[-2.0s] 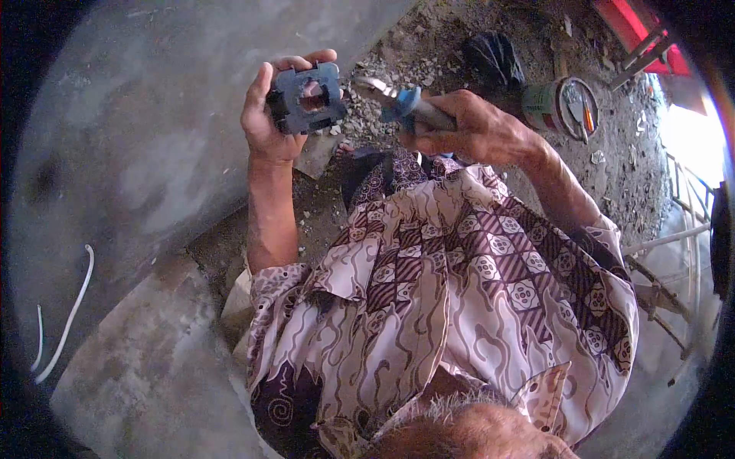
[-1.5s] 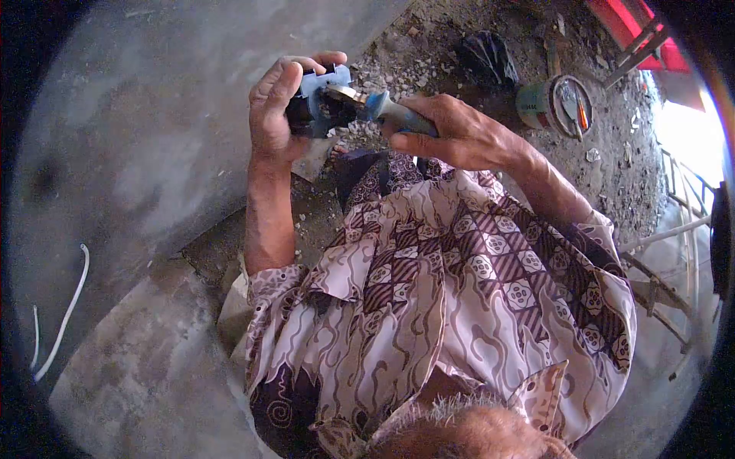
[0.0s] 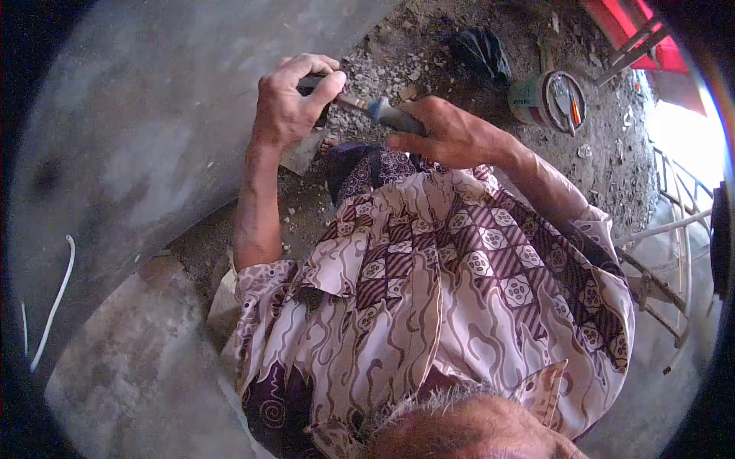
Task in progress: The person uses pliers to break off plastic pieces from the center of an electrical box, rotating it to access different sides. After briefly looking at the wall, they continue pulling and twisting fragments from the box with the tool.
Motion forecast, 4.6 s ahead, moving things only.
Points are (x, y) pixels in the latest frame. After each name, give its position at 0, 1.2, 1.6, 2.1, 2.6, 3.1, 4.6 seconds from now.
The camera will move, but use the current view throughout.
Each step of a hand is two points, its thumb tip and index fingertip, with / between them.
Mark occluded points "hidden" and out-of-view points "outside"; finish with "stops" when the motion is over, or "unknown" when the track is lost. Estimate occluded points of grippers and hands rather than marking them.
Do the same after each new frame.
black plastic electrical box: (316, 94) (315, 98) (322, 103) (315, 92) (296, 88) (309, 91) (290, 73)
blue and grey handled pliers: (381, 111) (373, 100) (371, 104) (379, 103) (374, 86) (363, 88) (384, 82)
left hand: (333, 65)/(336, 73) (291, 47)/(328, 62) (309, 56)/(336, 69) (320, 50)/(316, 65) (243, 43)/(294, 46) (290, 41)/(318, 54) (294, 51)/(283, 29)
right hand: (385, 141)/(396, 128) (391, 132)/(402, 102) (383, 133)/(397, 111) (391, 128)/(397, 107) (394, 116)/(402, 90) (384, 114)/(386, 84) (391, 110)/(404, 100)

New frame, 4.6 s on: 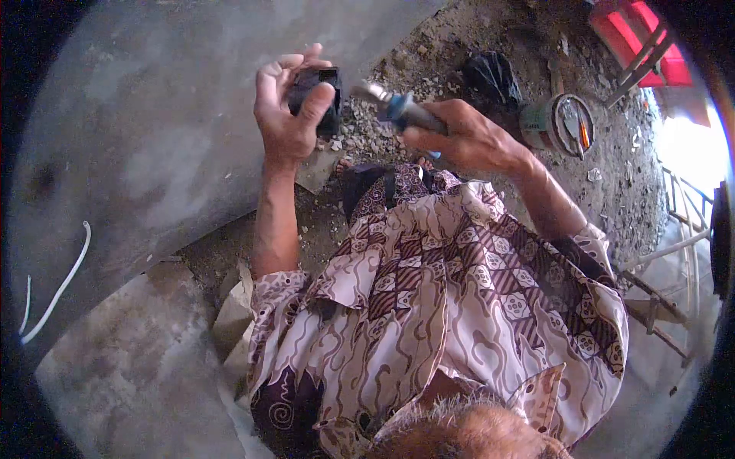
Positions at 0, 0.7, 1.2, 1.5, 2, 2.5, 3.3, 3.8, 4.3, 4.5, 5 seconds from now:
black plastic electrical box: (316, 98) (403, 91) (383, 97) (382, 92) (390, 94) (388, 92) (378, 86) (370, 91) (369, 93) (368, 91) (364, 95)
blue and grey handled pliers: (401, 110) (447, 74) (435, 67) (434, 68) (443, 70) (450, 67) (413, 112) (402, 117) (398, 119) (396, 120) (392, 124)
left hand: (321, 78)/(310, 56) (368, 94)/(327, 31) (358, 91)/(355, 68) (357, 83)/(352, 67) (363, 87)/(359, 69) (353, 88)/(353, 72) (338, 78)/(349, 68) (331, 81)/(342, 71) (331, 83)/(340, 76) (328, 80)/(342, 74) (333, 68)/(349, 77)
right hand: (407, 137)/(419, 127) (432, 90)/(424, 91) (411, 103)/(418, 101) (422, 102)/(416, 96) (418, 98)/(421, 104) (414, 100)/(423, 95) (411, 135)/(412, 119) (398, 135)/(403, 122) (394, 144)/(398, 122) (393, 142)/(399, 126) (388, 143)/(399, 129)

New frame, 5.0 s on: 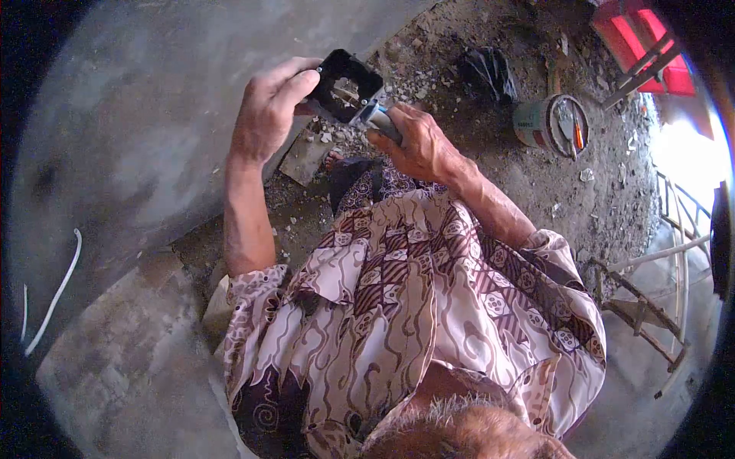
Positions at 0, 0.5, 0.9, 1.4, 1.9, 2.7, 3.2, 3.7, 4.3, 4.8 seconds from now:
black plastic electrical box: (346, 87) (336, 87) (288, 68) (350, 81) (349, 79) (345, 84) (297, 79) (343, 93) (344, 102) (341, 104)
blue and grey handled pliers: (377, 117) (376, 114) (384, 106) (389, 113) (380, 106) (387, 118) (390, 109) (387, 118) (387, 127) (391, 128)
left hand: (314, 59)/(331, 68) (312, 44)/(330, 62) (276, 52)/(331, 43) (328, 39)/(328, 51) (325, 38)/(321, 54) (326, 40)/(320, 63) (283, 48)/(315, 60) (329, 48)/(329, 55) (339, 59)/(334, 67) (340, 72)/(325, 91)
right hand: (372, 136)/(384, 122) (376, 137)/(389, 123) (377, 139)/(387, 135) (383, 136)/(393, 119) (375, 128)/(384, 109) (371, 128)/(390, 120) (377, 134)/(388, 120) (381, 138)/(386, 118) (378, 146)/(382, 127) (389, 147)/(389, 133)

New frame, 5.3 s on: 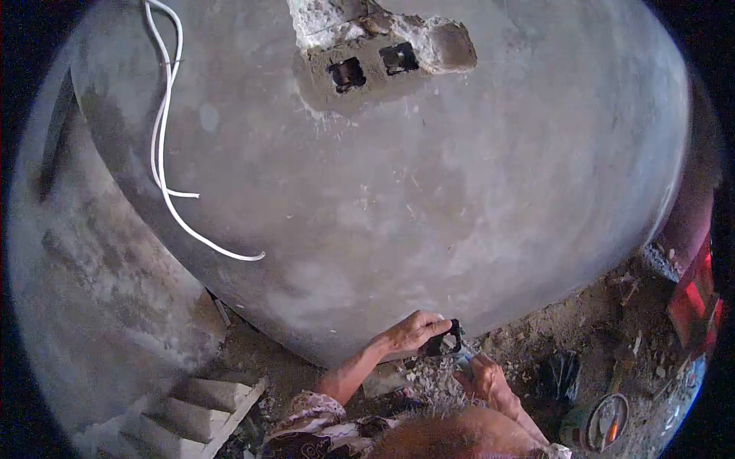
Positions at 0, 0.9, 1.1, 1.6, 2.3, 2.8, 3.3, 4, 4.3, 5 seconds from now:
black plastic electrical box: (442, 337) (416, 298) (414, 286) (467, 252) (504, 203) (523, 209) (522, 213) stops
blue and grey handled pliers: (465, 359) (444, 316) (443, 306) (492, 268) (523, 237) (534, 236) (532, 239) (530, 244) (530, 245) (534, 241)
left hand: (449, 321)/(448, 330) (415, 279)/(422, 289) (414, 268)/(421, 275) (463, 234)/(469, 242) (494, 180)/(497, 196) (520, 187)/(514, 196) (522, 193)/(515, 205) stops
right hand: (459, 373)/(469, 364) (439, 334)/(442, 325) (436, 323)/(441, 313) (490, 285)/(493, 274) (527, 250)/(529, 246) (533, 245)/(531, 240) (531, 247)/(531, 245) (528, 251)/(531, 249) (528, 254)/(533, 260) (532, 248)/(531, 239)

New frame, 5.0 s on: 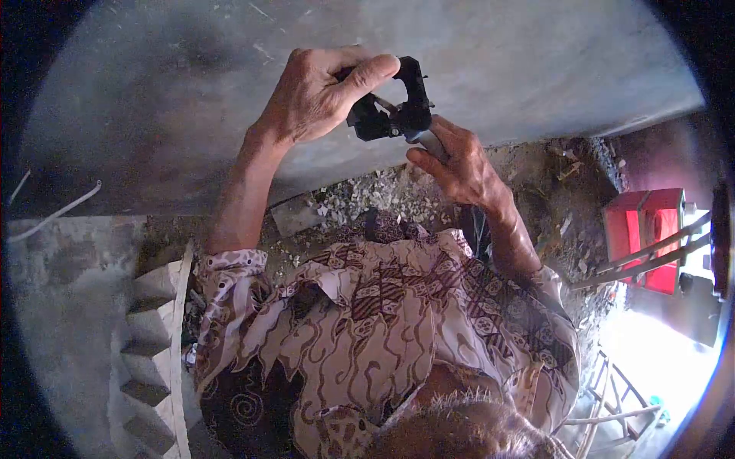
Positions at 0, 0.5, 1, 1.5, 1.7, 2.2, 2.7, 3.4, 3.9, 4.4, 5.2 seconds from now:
black plastic electrical box: (388, 99) (387, 98) (393, 104) (383, 94) (390, 99) (384, 105) (394, 98) (450, 67) (459, 97) (463, 131) (481, 128)
blue and grey handled pliers: (420, 135) (417, 139) (420, 145) (432, 135) (430, 137) (417, 145) (416, 145) (456, 138) (464, 164) (508, 142) (495, 184)
left hand: (390, 63)/(372, 78) (399, 65)/(380, 73) (399, 73)/(380, 77) (383, 61)/(374, 73) (392, 67)/(384, 77) (390, 75)/(382, 78) (400, 73)/(398, 72) (457, 50)/(455, 52) (474, 70)/(457, 82) (479, 107)/(459, 113) (457, 125)/(468, 112)
right hand: (412, 151)/(417, 128) (407, 151)/(416, 134) (407, 157)/(424, 151) (424, 153)/(426, 151) (416, 151)/(421, 137) (403, 154)/(415, 143) (401, 157)/(411, 157) (447, 159)/(439, 158) (458, 180)/(461, 177) (485, 145)/(482, 157) (487, 192)/(508, 192)

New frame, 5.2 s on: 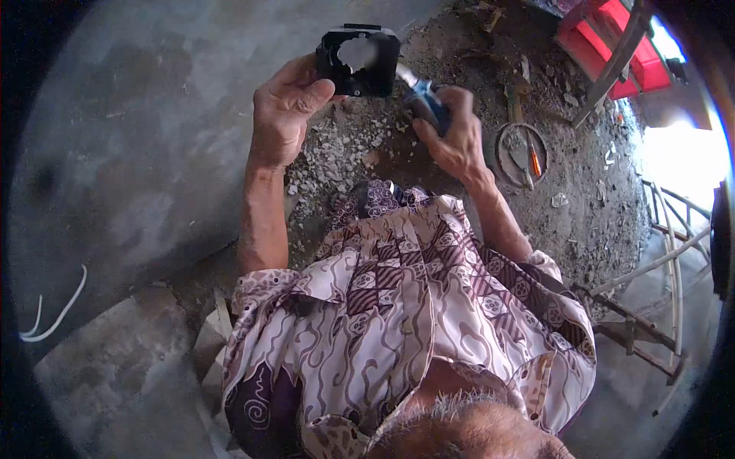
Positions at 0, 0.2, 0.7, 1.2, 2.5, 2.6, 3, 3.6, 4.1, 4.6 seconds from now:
black plastic electrical box: (357, 61) (342, 64) (341, 76) (344, 85) (300, 96) (305, 95) (316, 96) (314, 105) (310, 103) (304, 101)
blue and grey handled pliers: (423, 98) (438, 90) (399, 103) (391, 106) (345, 122) (344, 122) (350, 126) (348, 131) (354, 130) (353, 121)
left hand: (325, 79)/(333, 54) (310, 86)/(321, 61) (307, 99)/(315, 74) (301, 99)/(310, 78) (252, 92)/(271, 78) (257, 92)/(275, 78) (272, 96)/(283, 80) (277, 109)/(283, 96) (278, 94)/(286, 97) (255, 97)/(280, 95)
right hand: (419, 111)/(443, 97) (412, 104)/(423, 105) (388, 134)/(381, 122) (386, 128)/(388, 107) (350, 149)/(346, 128) (347, 145)/(345, 127) (341, 145)/(342, 126) (344, 150)/(342, 129) (340, 144)/(349, 130) (346, 142)/(353, 125)

